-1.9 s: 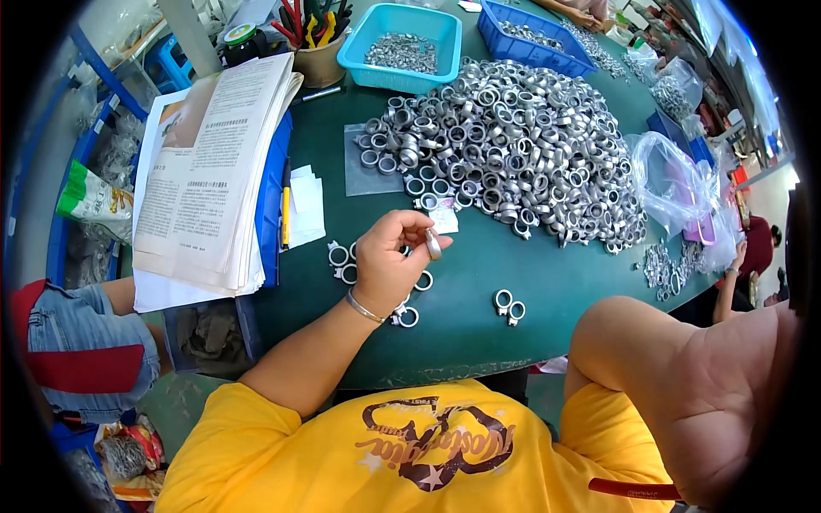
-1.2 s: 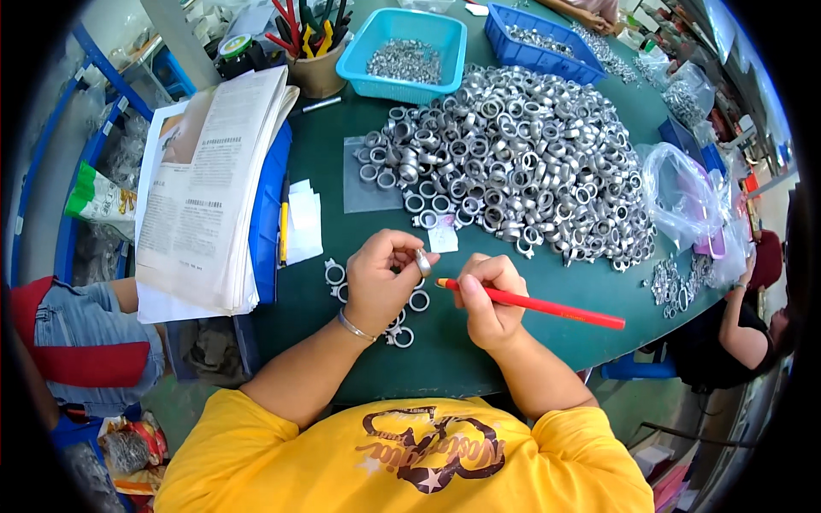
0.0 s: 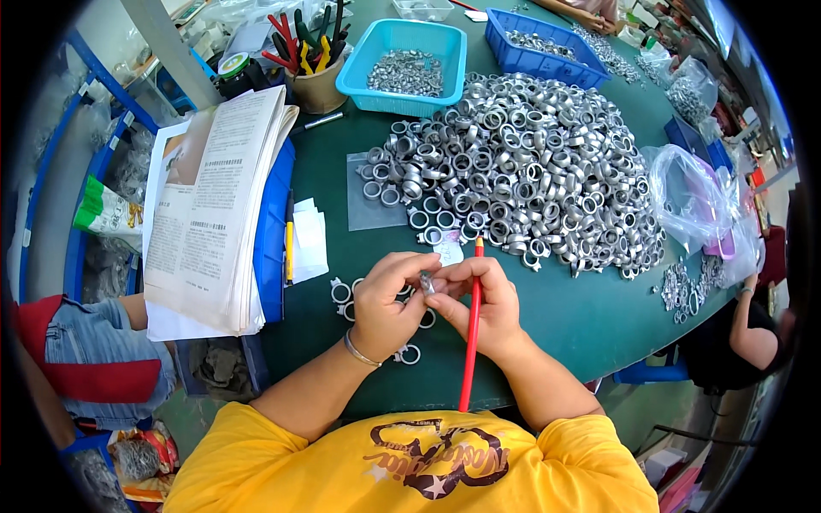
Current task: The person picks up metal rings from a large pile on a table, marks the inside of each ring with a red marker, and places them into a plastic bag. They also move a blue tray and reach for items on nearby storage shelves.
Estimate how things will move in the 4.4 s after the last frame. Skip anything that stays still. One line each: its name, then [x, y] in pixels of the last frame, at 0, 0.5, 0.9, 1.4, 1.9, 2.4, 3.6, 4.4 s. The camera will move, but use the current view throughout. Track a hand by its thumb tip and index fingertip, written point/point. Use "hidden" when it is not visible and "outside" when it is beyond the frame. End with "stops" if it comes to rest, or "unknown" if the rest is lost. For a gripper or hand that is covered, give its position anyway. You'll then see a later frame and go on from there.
red marker pencil: [473, 323] [473, 311] [473, 309] [485, 313] [478, 320] [486, 318] [277, 142] [392, 107]
silver metal ring: [427, 283] [443, 273] [448, 269] [448, 267] [432, 280] [407, 273] hidden hidden
small rounded metal part: hidden hidden hidden hidden hidden [195, 246] [243, 196] [332, 149]
left hand: [430, 284]/[432, 259] [429, 279]/[427, 265] [429, 281]/[428, 271] [431, 279]/[427, 267] [426, 265]/[437, 253] [425, 267]/[426, 258] [442, 248]/[438, 252] [438, 252]/[437, 250]
right hand: [431, 298]/[453, 275] [442, 287]/[475, 267] [448, 280]/[475, 258] [453, 286]/[482, 261] [447, 288]/[474, 275] [463, 265]/[482, 262] [234, 193]/[240, 183] [327, 149]/[333, 141]

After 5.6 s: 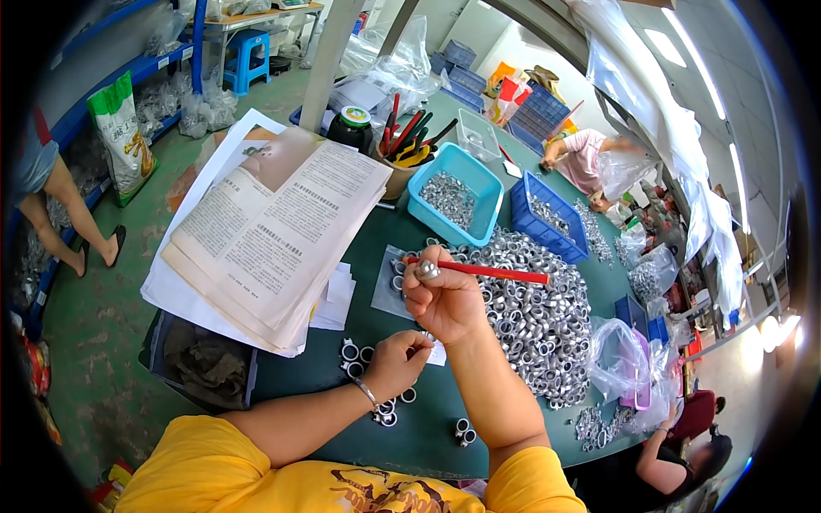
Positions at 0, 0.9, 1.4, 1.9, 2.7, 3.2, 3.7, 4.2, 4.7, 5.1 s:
red marker pencil: [481, 271] [525, 278] [582, 263] [605, 277] [602, 235] [615, 230] [566, 420] [277, 464] [248, 436] [251, 424]
silver metal ring: hidden hidden [403, 350] [399, 350] [396, 336] [418, 339] [411, 330] [124, 463] hidden hidden
small rounded metal part: [427, 271] [478, 269] [558, 258] hidden hidden hidden hidden hidden hidden hidden
left hand: [429, 348]/[426, 348] [425, 351]/[426, 347] [421, 352]/[422, 347] [417, 351]/[418, 346] [404, 344]/[409, 328] [407, 336]/[413, 329] [399, 319]/[417, 329] [108, 449]/[116, 453] outside unknown
right hand: [428, 268]/[434, 267] [479, 267]/[488, 263] [560, 257]/[569, 260] [593, 280]/[601, 281] [591, 242]/[594, 244] [596, 232]/[597, 233] [550, 376]/[541, 373] [242, 471]/[244, 465] [223, 439]/[228, 430] [224, 429]/[230, 420]

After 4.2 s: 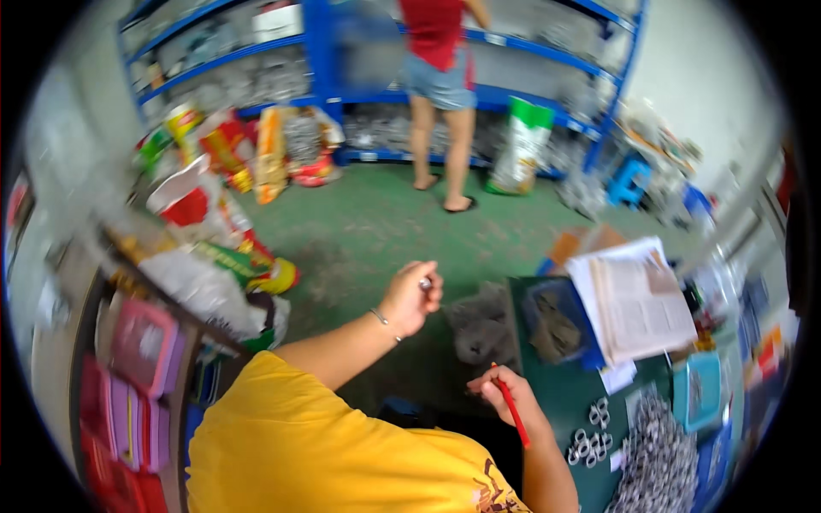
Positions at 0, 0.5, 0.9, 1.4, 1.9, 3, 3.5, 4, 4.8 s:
red marker pencil: [511, 405] [491, 380] [502, 378] [512, 391] [512, 396] [502, 403] [507, 398] [508, 395] [568, 448]
silver metal ring: [425, 283] hidden hidden hidden hidden hidden hidden hidden [431, 445]
clear plastic bag: hidden [141, 346] [141, 346] [141, 346] [137, 338] [136, 337] [131, 325] [147, 334] [493, 383]
left hand: [432, 267]/[429, 275] [258, 346]/[254, 346] [176, 355]/[170, 352] [157, 360]/[164, 365] [147, 361]/[147, 365] [153, 371]/[149, 373] [107, 339]/[101, 331] [193, 332]/[192, 330] [428, 379]/[453, 339]
right hand: [490, 383]/[486, 384] [480, 363]/[485, 364] [488, 361]/[493, 362] [496, 364]/[499, 364] [498, 367]/[500, 366] [491, 372]/[494, 370] [491, 370]/[494, 367] [490, 372]/[493, 373] [536, 432]/[617, 381]

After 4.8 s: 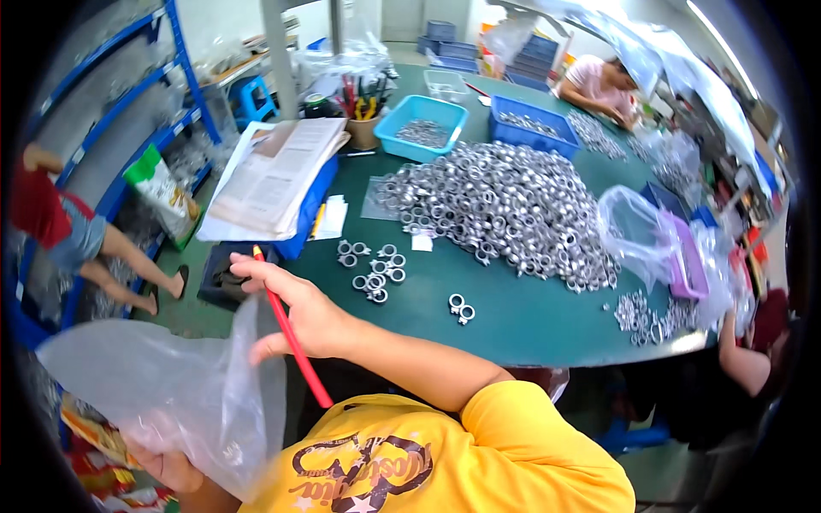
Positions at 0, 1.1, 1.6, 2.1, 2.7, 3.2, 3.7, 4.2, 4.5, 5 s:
red marker pencil: [291, 333] [477, 229] [530, 163] [690, 276] [627, 344] [619, 337] [581, 288] [499, 244] [467, 180] [491, 152]
silver metal ring: [233, 454] [419, 184] hidden hidden hidden hidden hidden hidden hidden hidden
clear plastic bag: [173, 391] [444, 173] [456, 121] [565, 217] [551, 290] [531, 292] [518, 226] [420, 204] [392, 142] [380, 156]
left hand: [161, 434]/[133, 405] [416, 163]/[430, 165] [394, 80]/[407, 82] [494, 192]/[490, 189] [509, 295]/[523, 272] [510, 282]/[514, 245] [467, 194]/[482, 239] [394, 228]/[382, 220] [366, 176]/[341, 169] [361, 181]/[346, 177]
right hand: [256, 363]/[233, 267] [460, 184]/[473, 181] [495, 120]/[518, 105] [650, 226]/[644, 209] [609, 319]/[608, 308] [612, 304]/[602, 313] [547, 290]/[577, 258] [484, 230]/[483, 220] [452, 173]/[457, 159] [441, 130]/[433, 137]

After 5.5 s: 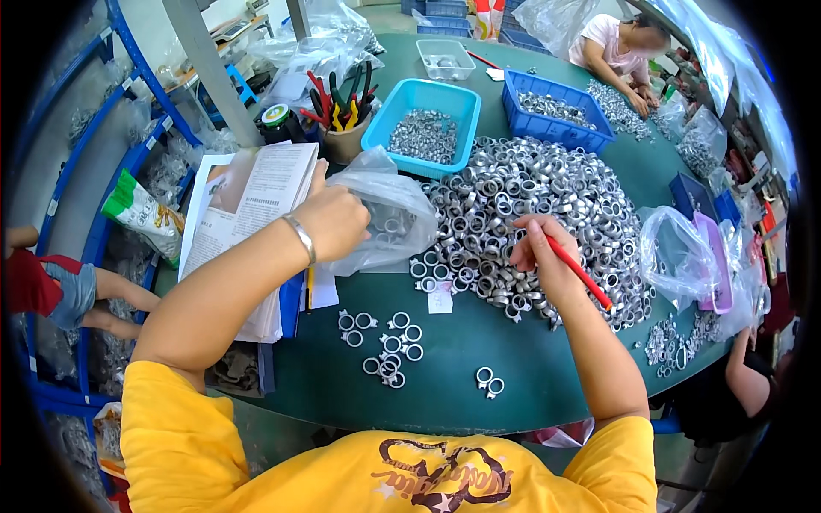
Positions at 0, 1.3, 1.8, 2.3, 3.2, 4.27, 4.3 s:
red marker pencil: [571, 265] [439, 379] [437, 363] [451, 385] [456, 393] [462, 397] [462, 398]
silver metal ring: [414, 351] [414, 349] [415, 337] [427, 358] [437, 366] stops
left hand: [361, 235]/[345, 230] [358, 356]/[358, 331] [391, 354]/[391, 331] [412, 358]/[416, 348] [416, 370]/[420, 354] [426, 377]/[426, 362] [426, 377]/[426, 362]
right hand: [533, 223]/[516, 226] [437, 358]/[437, 355] [434, 346]/[434, 342] [436, 372]/[459, 359] [446, 375]/[467, 369] [446, 383]/[470, 369] [445, 383]/[470, 369]

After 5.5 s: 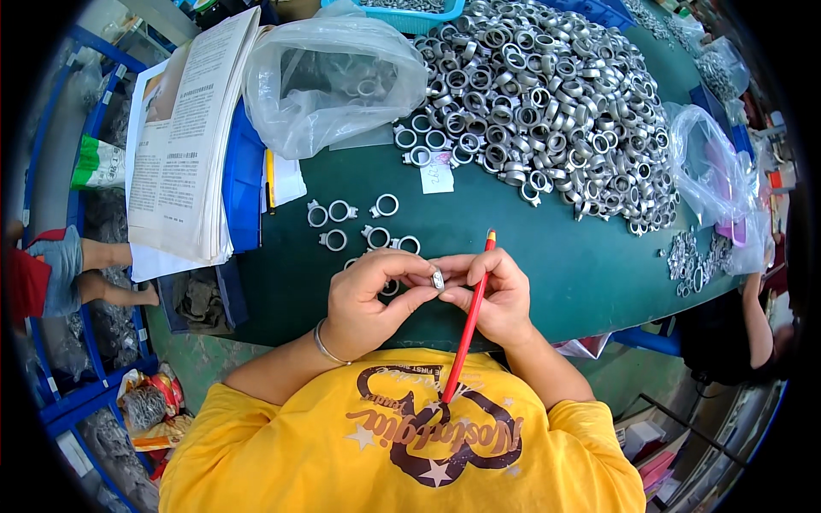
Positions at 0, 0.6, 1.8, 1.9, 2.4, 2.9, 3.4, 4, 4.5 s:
red marker pencil: [471, 318] [477, 310] [503, 202] [500, 199] [495, 183] [511, 190] [503, 183] [472, 318] [460, 296]
silver metal ring: [437, 280] [440, 274] [444, 105] [449, 105] [445, 106] [468, 110] [461, 104] [444, 295] [424, 301]
left hand: [425, 290]/[423, 267] [422, 280]/[426, 260] [405, 93]/[415, 89] [404, 96]/[416, 91] [409, 97]/[419, 95] [432, 112]/[437, 101] [426, 119]/[422, 92] [358, 258]/[357, 251] [307, 239]/[302, 202]
right hand: [448, 291]/[472, 280] [449, 288]/[481, 275] [453, 150]/[524, 119] [453, 148]/[522, 119] [456, 141]/[506, 123] [474, 136]/[525, 133] [468, 140]/[516, 126] [453, 287]/[470, 283] [444, 257]/[453, 256]

